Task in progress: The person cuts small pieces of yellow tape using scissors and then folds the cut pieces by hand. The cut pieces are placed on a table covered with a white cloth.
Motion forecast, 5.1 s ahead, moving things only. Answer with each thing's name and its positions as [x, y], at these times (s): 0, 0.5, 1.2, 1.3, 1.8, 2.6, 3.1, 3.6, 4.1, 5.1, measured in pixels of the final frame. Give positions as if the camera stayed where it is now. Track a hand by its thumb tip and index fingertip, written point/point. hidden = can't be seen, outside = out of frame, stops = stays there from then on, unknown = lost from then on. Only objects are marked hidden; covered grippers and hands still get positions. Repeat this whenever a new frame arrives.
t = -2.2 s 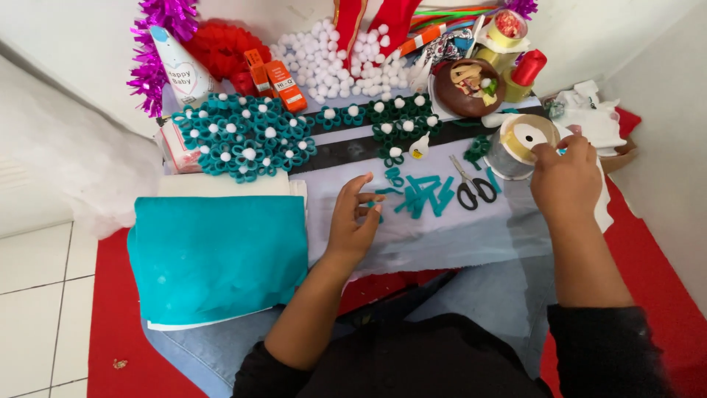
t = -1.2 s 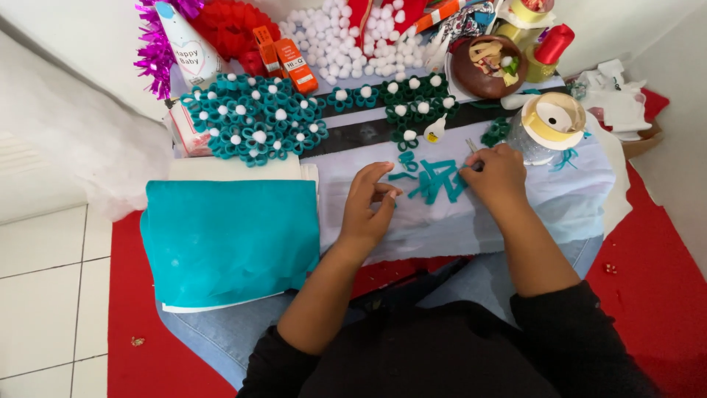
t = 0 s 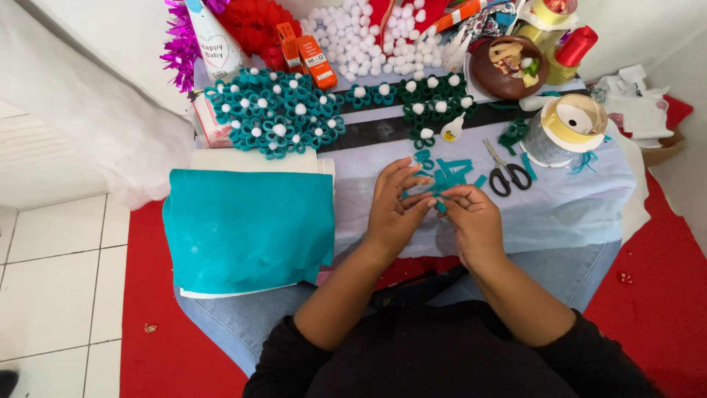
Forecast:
left hand: [433, 200]/[418, 169] [424, 196]/[410, 167] [426, 199]/[420, 174] [427, 198]/[420, 173] [429, 199]/[417, 170] [434, 206]/[427, 173] [439, 216]/[427, 170] [438, 216]/[427, 170] [437, 215]/[429, 169] [424, 197]/[407, 165]
right hand: [438, 200]/[444, 193] [440, 199]/[435, 194] [439, 203]/[440, 198] [440, 203]/[440, 198] [437, 205]/[438, 199] [450, 192]/[451, 187] [450, 203]/[446, 198] [449, 207]/[449, 205] [452, 203]/[453, 201] [438, 205]/[441, 199]

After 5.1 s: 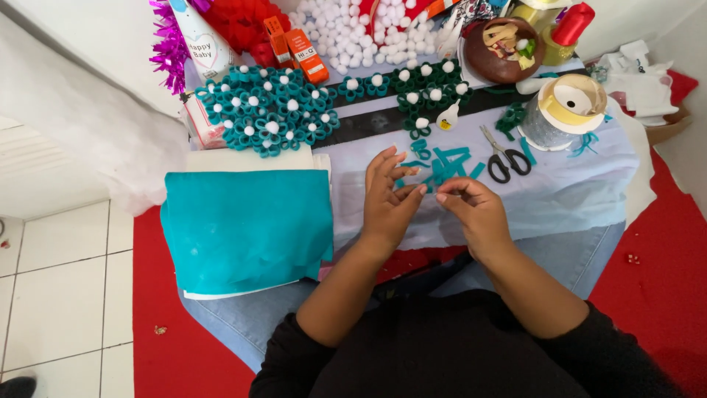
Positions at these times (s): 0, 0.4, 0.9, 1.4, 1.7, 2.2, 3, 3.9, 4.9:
short teal fabric strip: [431, 189] [431, 189] [431, 191] [430, 191] [427, 189] [428, 191] [431, 194] [428, 193] [436, 209]
left hand: [422, 187]/[403, 156] [423, 188]/[406, 159] [427, 191]/[413, 164] [427, 192]/[415, 165] [421, 189]/[410, 162] [425, 192]/[420, 165] [428, 193]/[418, 165] [427, 192]/[421, 166] [434, 200]/[422, 160]
right hand: [437, 195]/[439, 188] [438, 192]/[441, 188] [437, 190]/[440, 188] [436, 190]/[441, 187] [439, 190]/[437, 185] [433, 193]/[434, 186] [434, 194]/[434, 190] [435, 193]/[431, 195] [438, 205]/[429, 205]

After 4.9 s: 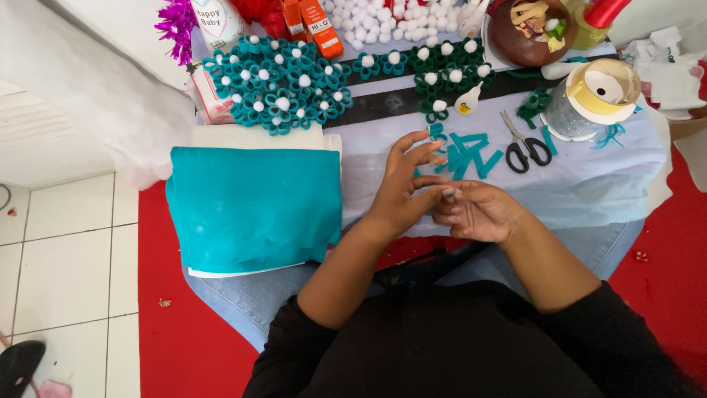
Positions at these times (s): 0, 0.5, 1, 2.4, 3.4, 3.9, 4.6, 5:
short teal fabric strip: [451, 197] [443, 180] [415, 170] stops
short teal fabric strip: hidden hidden [430, 155] [433, 170] [434, 173] [443, 174] [445, 178] [449, 181]
left hand: [448, 186]/[438, 144] [437, 177]/[424, 137] [391, 147]/[380, 125] [424, 165]/[400, 128] [427, 166]/[410, 136] [437, 175]/[418, 140] [439, 178]/[428, 144] [442, 179]/[429, 142]
right hand: [451, 192]/[442, 192] [444, 182]/[446, 172] [439, 155]/[440, 151] [438, 172]/[441, 168] [438, 180]/[437, 167] [451, 174]/[448, 170] [448, 180]/[447, 173] [451, 180]/[452, 180]

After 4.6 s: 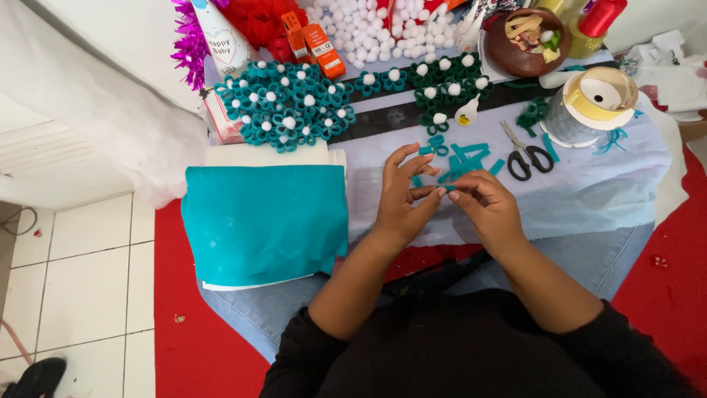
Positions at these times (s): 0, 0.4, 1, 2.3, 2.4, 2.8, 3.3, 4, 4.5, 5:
short teal fabric strip: [449, 189] [452, 191] [453, 194] [454, 194] [453, 193] [451, 189] [452, 181] [452, 180] [452, 186] [464, 180]
left hand: [442, 189]/[430, 157] [445, 190]/[431, 155] [445, 192]/[426, 152] [450, 198]/[435, 153] [448, 197]/[436, 154] [446, 193]/[439, 157] [442, 187]/[428, 157] [442, 188]/[430, 162] [445, 191]/[433, 165] [445, 190]/[440, 168]
right hand: [452, 191]/[450, 184] [455, 191]/[455, 191] [447, 200]/[455, 180] [460, 193]/[462, 185] [458, 194]/[461, 185] [459, 188]/[461, 189] [465, 181]/[465, 187] [466, 180]/[466, 186] [457, 189]/[459, 195] [485, 184]/[486, 185]

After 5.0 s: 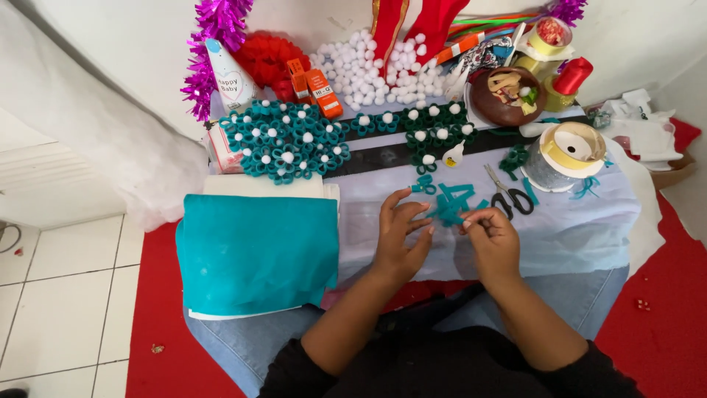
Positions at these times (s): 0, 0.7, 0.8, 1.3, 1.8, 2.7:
short teal fabric strip: [449, 218] [440, 217] [443, 217] [436, 216] [432, 219] [439, 223]
right hand: [468, 222]/[469, 224] [457, 220]/[457, 220] [461, 220]/[460, 221] [448, 217]/[448, 222] [442, 223]/[442, 225] [446, 227]/[445, 220]

